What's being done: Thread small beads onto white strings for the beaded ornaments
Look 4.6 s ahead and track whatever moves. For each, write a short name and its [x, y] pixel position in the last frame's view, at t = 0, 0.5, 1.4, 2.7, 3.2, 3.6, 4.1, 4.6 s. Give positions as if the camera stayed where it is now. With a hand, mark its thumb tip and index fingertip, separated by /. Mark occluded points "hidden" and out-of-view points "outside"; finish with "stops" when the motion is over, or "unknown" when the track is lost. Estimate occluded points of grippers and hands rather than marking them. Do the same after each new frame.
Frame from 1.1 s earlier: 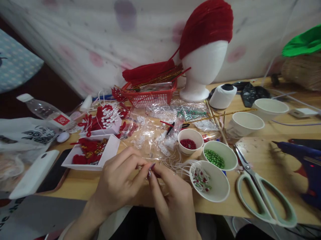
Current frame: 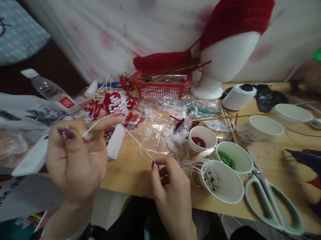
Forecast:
white string: [137, 143] [154, 160] [158, 159] [146, 155] stops
clear plastic bag of clear beads: [153, 131] [153, 131] [153, 131] [158, 131] [160, 130] [162, 130] [164, 129] [163, 126]
left hand: [80, 120]/[93, 136] [155, 162]/[151, 174] unknown
right hand: [156, 164]/[151, 168] [159, 179]/[151, 165] [159, 172]/[153, 162] [151, 160]/[144, 162] [151, 161]/[143, 162] stops

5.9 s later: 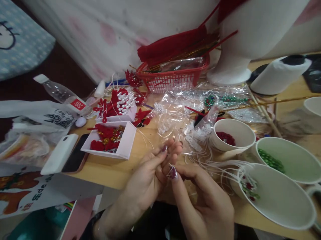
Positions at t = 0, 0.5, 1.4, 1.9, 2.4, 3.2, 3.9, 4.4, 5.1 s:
left hand: [165, 152]/[170, 140] [162, 144]/[167, 147] [166, 154]/[153, 170] [167, 153]/[162, 165] [169, 152]/[158, 174] stops
right hand: [174, 174]/[170, 174] [177, 173]/[173, 173] [171, 180]/[166, 177] [174, 176]/[170, 177] [174, 180]/[165, 174] [173, 176]/[166, 177] stops

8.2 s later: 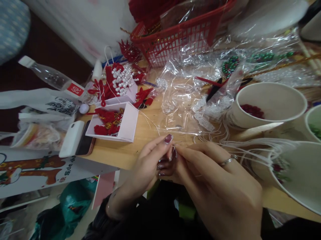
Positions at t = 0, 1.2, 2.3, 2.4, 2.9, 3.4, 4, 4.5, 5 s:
white string: [174, 146] [170, 147] [169, 149] [169, 149] [169, 150] [164, 147] [165, 149] [154, 144] [163, 146]
left hand: [173, 134]/[167, 157] [172, 133]/[161, 160] [164, 137]/[164, 162] [165, 138]/[165, 163] [165, 139]/[163, 165] [160, 135]/[160, 163] [164, 140]/[161, 162] [143, 136]/[134, 157] [154, 135]/[149, 158]
right hand: [181, 153]/[173, 156] [180, 154]/[170, 152] [178, 158]/[168, 153] [178, 158]/[169, 153] [177, 158]/[167, 153] [177, 155]/[167, 152] [176, 157]/[166, 151] [179, 150]/[174, 149] [180, 154]/[174, 140]

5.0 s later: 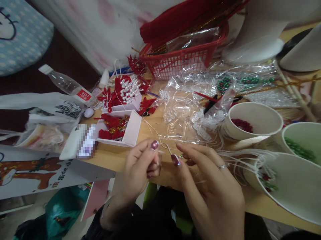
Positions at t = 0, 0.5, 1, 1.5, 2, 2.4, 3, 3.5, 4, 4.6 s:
white string: [166, 152] [167, 154] [166, 158] [166, 159] [167, 159] [165, 162] [166, 163] [166, 159] [165, 156] [158, 144]
left hand: [158, 141]/[153, 162] [166, 145]/[162, 165] [163, 139]/[157, 168] [166, 142]/[159, 167] [165, 141]/[158, 172] [165, 144]/[158, 171] [161, 149]/[156, 176] [166, 146]/[157, 174] [167, 146]/[158, 169] [129, 130]/[132, 155]
right hand: [181, 159]/[175, 146] [178, 162]/[169, 156] [175, 167]/[167, 165] [173, 166]/[167, 164] [175, 165]/[169, 164] [174, 168]/[166, 168] [176, 170]/[167, 167] [177, 165]/[167, 159] [178, 164]/[165, 155] [187, 154]/[180, 150]

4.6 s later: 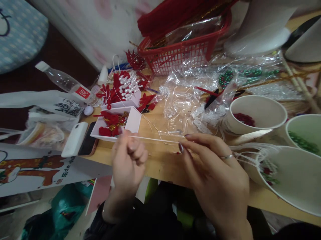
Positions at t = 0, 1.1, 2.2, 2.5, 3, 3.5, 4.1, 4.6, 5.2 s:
white string: [158, 140] [172, 147] [170, 158] [169, 158] [169, 159] [169, 158] [169, 157] stops
left hand: [129, 126]/[132, 151] [162, 140]/[172, 134] [170, 150]/[146, 170] [169, 151]/[146, 172] [170, 150]/[147, 171] [168, 151]/[147, 171] [169, 149]/[148, 171] [171, 148]/[151, 172] [170, 148]/[151, 174]
right hand: [187, 149]/[180, 145] [186, 155]/[179, 151] [181, 164]/[172, 162] [182, 164]/[171, 161] [184, 166]/[173, 161] [186, 166]/[173, 161] [186, 165]/[174, 159] [186, 162]/[174, 156] [184, 162]/[169, 152]

